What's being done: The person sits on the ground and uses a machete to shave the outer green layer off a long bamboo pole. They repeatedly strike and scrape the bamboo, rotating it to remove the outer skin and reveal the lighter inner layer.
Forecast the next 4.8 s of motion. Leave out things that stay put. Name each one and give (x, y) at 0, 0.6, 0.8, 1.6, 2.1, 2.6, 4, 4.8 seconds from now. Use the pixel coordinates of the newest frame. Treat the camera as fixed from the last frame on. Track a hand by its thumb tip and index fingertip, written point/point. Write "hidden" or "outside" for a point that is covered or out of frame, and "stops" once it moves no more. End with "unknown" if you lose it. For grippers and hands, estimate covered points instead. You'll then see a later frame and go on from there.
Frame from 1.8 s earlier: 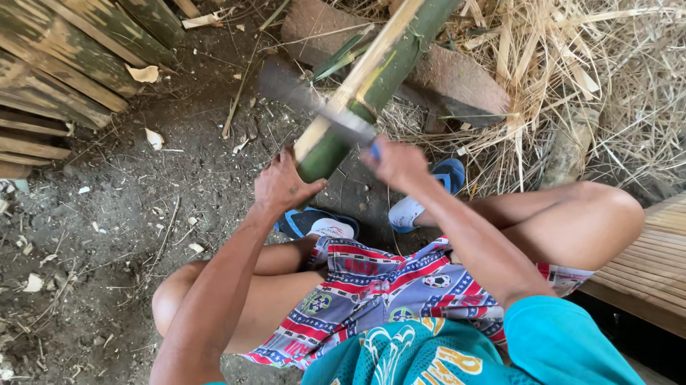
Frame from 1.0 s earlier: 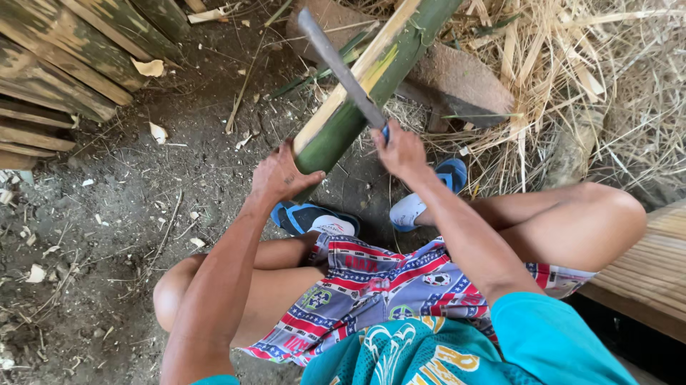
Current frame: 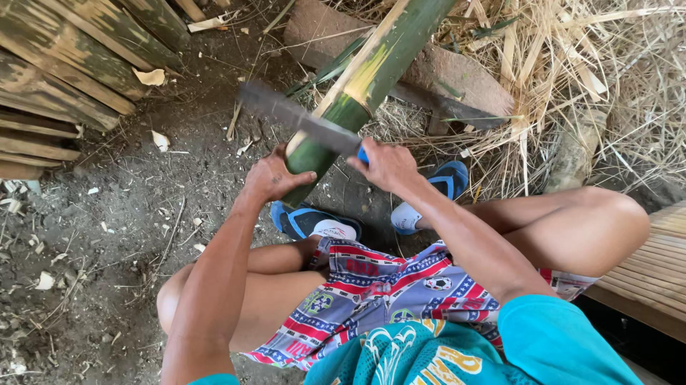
long green bamboo pole: (364, 88) (375, 82) (374, 82) (369, 81) (367, 83) (360, 89) (354, 78) (349, 85)
machete with blue handle: (314, 127) (373, 64) (310, 131) (314, 115) (383, 62) (343, 80) (365, 60) (340, 81)
left hand: (314, 180)/(285, 151) (327, 188)/(288, 140) (327, 184)/(290, 140) (318, 180)/(285, 141) (317, 181)/(282, 141) (309, 174)/(281, 140) (309, 178)/(272, 126) (303, 176)/(270, 126)
right hand: (358, 156)/(377, 151) (387, 116)/(407, 114) (351, 165)/(371, 153) (347, 157)/(369, 150) (397, 110)/(407, 122) (357, 139)/(377, 138) (379, 113)/(395, 121) (362, 130)/(377, 133)

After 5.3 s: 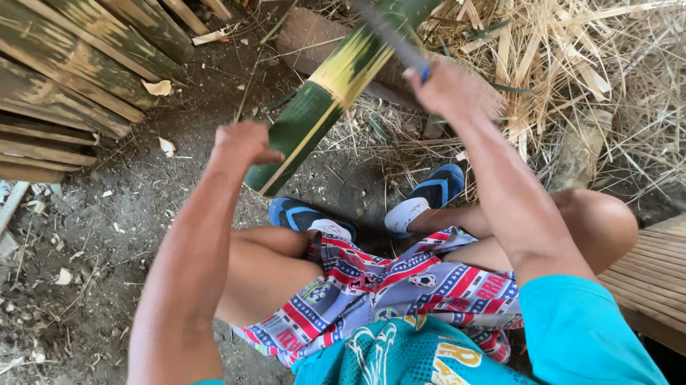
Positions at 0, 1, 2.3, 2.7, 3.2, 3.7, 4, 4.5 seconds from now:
long green bamboo pole: (337, 88) (382, 53) (354, 114) (351, 126) (335, 139) (331, 140) (328, 141) (323, 137)
machete with blue handle: (397, 45) (446, 52) (411, 52) (410, 48) (372, 59) (348, 75) (383, 43) (396, 54)
left hand: (284, 162)/(263, 135) (400, 62)/(368, 9) (339, 178)/(307, 114) (365, 147)/(336, 93) (327, 179)/(297, 124) (325, 176)/(295, 125) (325, 175)/(296, 120) (319, 170)/(292, 118)
right hand: (408, 79)/(431, 98) (448, 112)/(466, 105) (436, 103)/(452, 87) (433, 105)/(448, 92) (407, 116)/(415, 108) (397, 117)/(405, 105) (421, 99)/(429, 94) (429, 106)/(440, 97)

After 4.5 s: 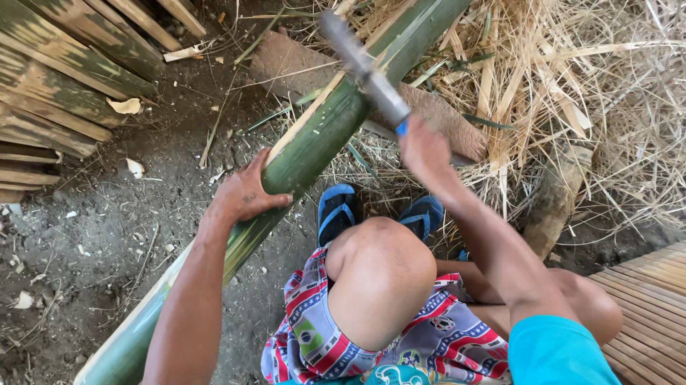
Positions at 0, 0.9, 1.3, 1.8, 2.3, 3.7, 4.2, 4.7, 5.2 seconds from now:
long green bamboo pole: (294, 167) (309, 172) (312, 171) (311, 171) (309, 170) (317, 176) (311, 179) (312, 180) (317, 182)
machete with blue handle: (371, 79) (348, 104) (367, 85) (386, 71) (333, 133) (364, 89) (358, 95) (331, 136) (324, 152)
left hand: (288, 202)/(262, 146) (312, 211)/(280, 152) (312, 212)/(281, 153) (318, 212)/(286, 157) (317, 212)/(287, 156) (323, 211)/(289, 155) (322, 211)/(286, 155) (321, 210)/(287, 154) (331, 210)/(293, 159)
right hand: (405, 133)/(416, 123) (393, 144)/(405, 135) (406, 135)/(415, 127) (424, 125)/(433, 116) (394, 148)/(401, 133) (403, 139)/(410, 129) (409, 140)/(414, 136) (399, 144)/(403, 140) (388, 166)/(388, 157)

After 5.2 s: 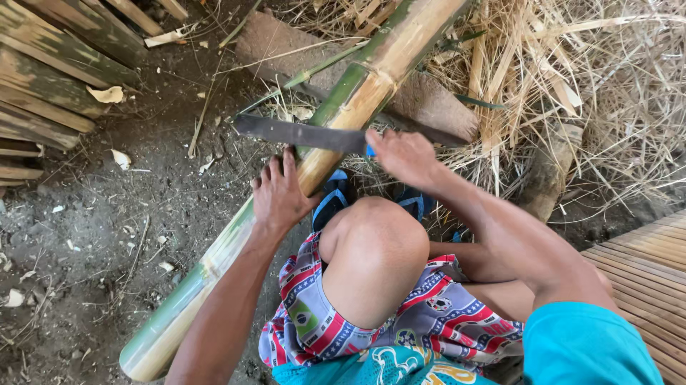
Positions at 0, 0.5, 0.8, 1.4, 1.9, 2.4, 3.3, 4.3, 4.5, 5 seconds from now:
long green bamboo pole: (309, 167) (310, 171) (309, 170) (318, 165) (316, 165) (319, 162) (320, 162) (322, 160) (318, 159) (313, 161)
machete with blue handle: (315, 136) (423, 43) (324, 125) (418, 39) (377, 63) (344, 90) (333, 110) (386, 76) (383, 72) (323, 134)
left hand: (325, 195)/(283, 145) (324, 200)/(288, 147) (326, 197)/(288, 146) (325, 200)/(294, 155) (325, 200)/(287, 148) (324, 198)/(288, 146) (324, 198)/(286, 150) (318, 196)/(293, 146) (315, 188)/(291, 149) (322, 194)/(288, 142)
right hand: (380, 148)/(380, 139) (443, 92)/(448, 81) (391, 138)/(390, 129) (448, 92)/(454, 81) (410, 117)/(421, 109) (399, 126)/(403, 123) (397, 139)/(398, 132) (428, 130)/(435, 119) (419, 126)/(430, 115) (390, 147)/(392, 141)

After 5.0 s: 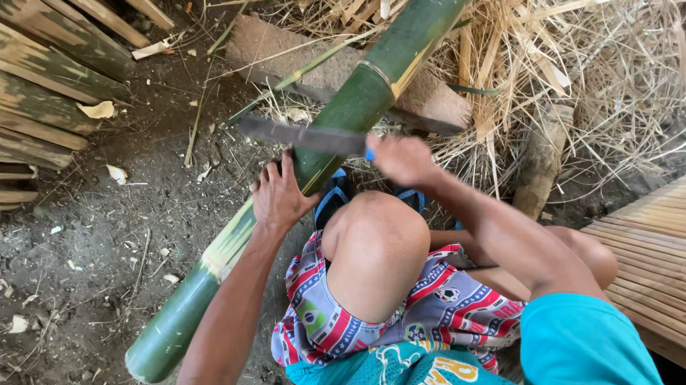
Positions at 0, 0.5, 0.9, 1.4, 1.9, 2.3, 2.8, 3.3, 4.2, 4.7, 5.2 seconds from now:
machete with blue handle: (316, 138) (419, 43) (330, 117) (437, 41) (357, 63) (373, 74) (387, 72) (324, 108) (319, 122) (328, 112) (407, 60)
right hand: (383, 146)/(385, 139) (432, 89)/(441, 77) (387, 141)/(389, 130) (446, 91)/(451, 84) (397, 125)/(403, 114) (412, 127)/(421, 115) (412, 135)/(425, 122) (381, 150)/(383, 142) (389, 141)/(390, 138) (392, 135)/(394, 124) (413, 114)/(421, 105)

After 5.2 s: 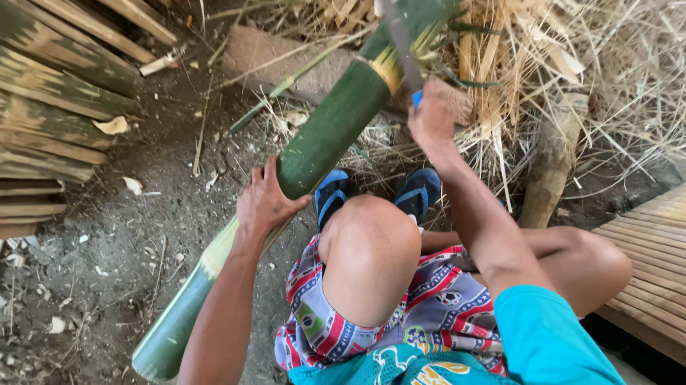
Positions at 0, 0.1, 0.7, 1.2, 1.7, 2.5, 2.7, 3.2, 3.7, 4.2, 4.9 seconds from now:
long green bamboo pole: (303, 167) (304, 163) (298, 164) (303, 165) (300, 165) (299, 162) (301, 162) (298, 164) (290, 163) (288, 166) (297, 165)
machete with blue handle: (404, 51) (409, 45) (374, 56) (347, 72) (329, 89) (345, 96) (414, 46) (327, 87) (311, 99) (319, 115) (368, 51)
left hand: (309, 202)/(270, 155) (311, 202)/(271, 154) (296, 200)/(261, 152) (308, 201)/(265, 152) (307, 197)/(266, 151) (303, 193)/(266, 149) (304, 195)/(269, 148) (297, 202)/(263, 147) (296, 195)/(262, 139) (294, 198)/(263, 143) (304, 201)/(261, 143)
right hand: (413, 107)/(421, 98) (425, 104)/(435, 88) (410, 123)/(420, 107) (397, 121)/(399, 112) (391, 133)/(393, 125) (406, 132)/(409, 118) (417, 111)/(426, 101) (380, 136)/(388, 120) (381, 135)/(381, 125) (386, 127)/(390, 133) (402, 106)/(405, 95)

